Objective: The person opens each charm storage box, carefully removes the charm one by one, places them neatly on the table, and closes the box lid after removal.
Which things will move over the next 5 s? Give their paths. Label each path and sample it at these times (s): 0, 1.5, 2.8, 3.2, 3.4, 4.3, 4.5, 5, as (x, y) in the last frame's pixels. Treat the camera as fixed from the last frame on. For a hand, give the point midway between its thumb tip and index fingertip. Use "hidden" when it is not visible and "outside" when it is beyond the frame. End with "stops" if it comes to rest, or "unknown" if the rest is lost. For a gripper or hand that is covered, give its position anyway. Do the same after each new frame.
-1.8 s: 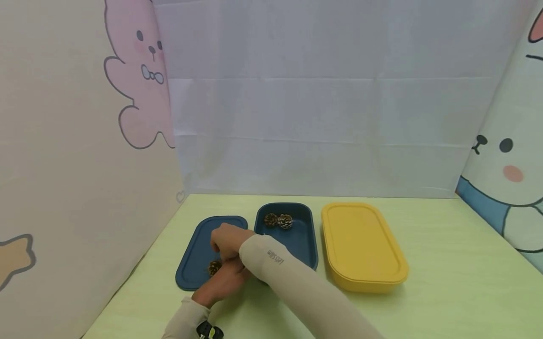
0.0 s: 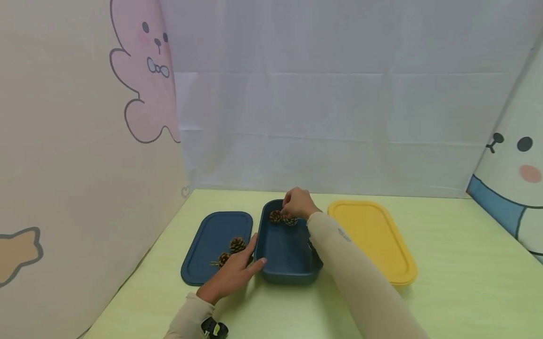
white-tipped pine cone: (290, 219) (290, 219) (291, 216) (290, 214) (290, 213) (279, 209) (277, 208) (266, 211)
right hand: (281, 212) (290, 213) (294, 213) (294, 213) (295, 212) (281, 211) (279, 210) (267, 211)

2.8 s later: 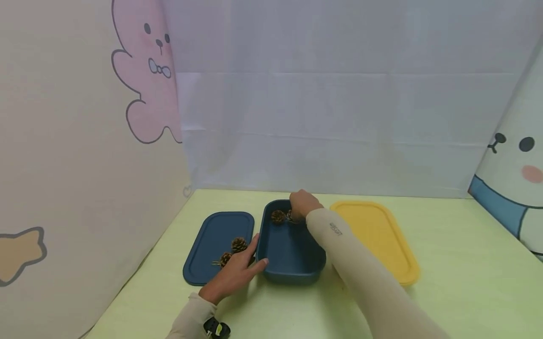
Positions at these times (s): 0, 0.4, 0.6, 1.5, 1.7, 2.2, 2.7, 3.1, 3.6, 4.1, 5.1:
white-tipped pine cone: (292, 217) (291, 214) (290, 213) (280, 209) (277, 208) (266, 211) (249, 221) (238, 233) (234, 244) (234, 248) (229, 256)
right hand: (294, 213) (294, 213) (295, 212) (282, 211) (280, 210) (268, 211) (250, 222) (239, 234) (238, 245) (237, 245) (233, 252)

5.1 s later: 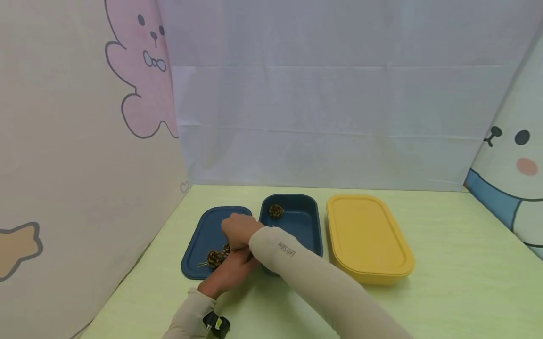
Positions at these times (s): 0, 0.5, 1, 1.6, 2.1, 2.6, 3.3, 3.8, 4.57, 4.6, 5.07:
brown pine cone: (276, 211) (276, 211) (276, 211) (274, 212) (273, 210) (270, 212) (272, 210) (275, 204) (270, 199) (268, 198) (254, 202)
right hand: (230, 247) (231, 237) (261, 207) (272, 207) (273, 207) (275, 213) (275, 212) (279, 208) (271, 204) (270, 203) (256, 207)

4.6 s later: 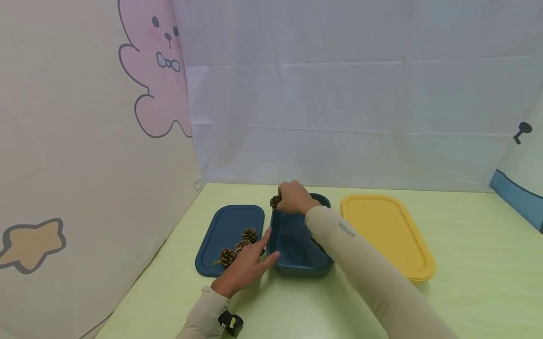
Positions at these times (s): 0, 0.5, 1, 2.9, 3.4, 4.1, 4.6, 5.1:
brown pine cone: (276, 202) (260, 205) (246, 214) (224, 251) stops
right hand: (278, 206) (263, 210) (247, 215) (225, 242) (228, 241) (227, 232) (245, 210) (273, 208)

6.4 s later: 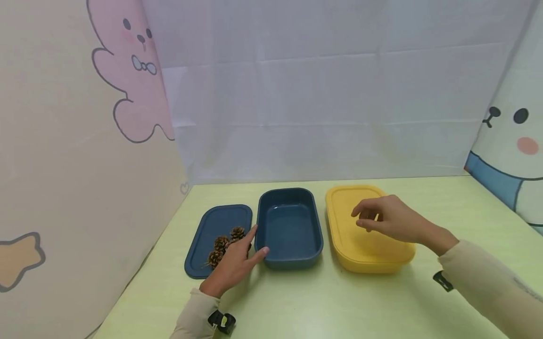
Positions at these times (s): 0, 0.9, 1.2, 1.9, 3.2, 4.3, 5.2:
yellow box lid: (369, 224) (369, 224) (369, 224) (368, 224) (368, 221) (385, 205) (425, 211)
left hand: (261, 236) (302, 230) (335, 240) (346, 248) unknown
right hand: (353, 222) (398, 220) (399, 224) (399, 241) (399, 244) (421, 227) (472, 235)

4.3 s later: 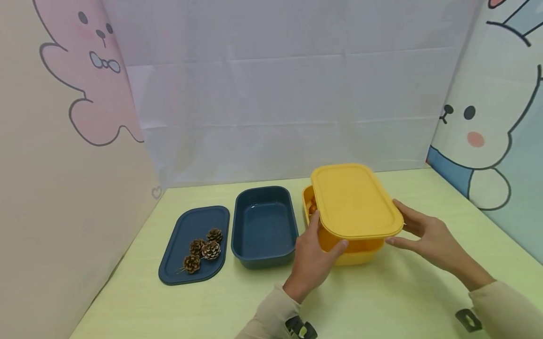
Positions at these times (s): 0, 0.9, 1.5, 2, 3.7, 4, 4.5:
yellow box lid: (355, 200) (390, 204) (408, 210) (421, 218) (410, 230) stops
left hand: (331, 223) (369, 226) (391, 230) (404, 240) (405, 261) (407, 264) (364, 227)
right hand: (388, 218) (431, 223) (456, 228) (471, 235) (453, 254) (452, 255) unknown

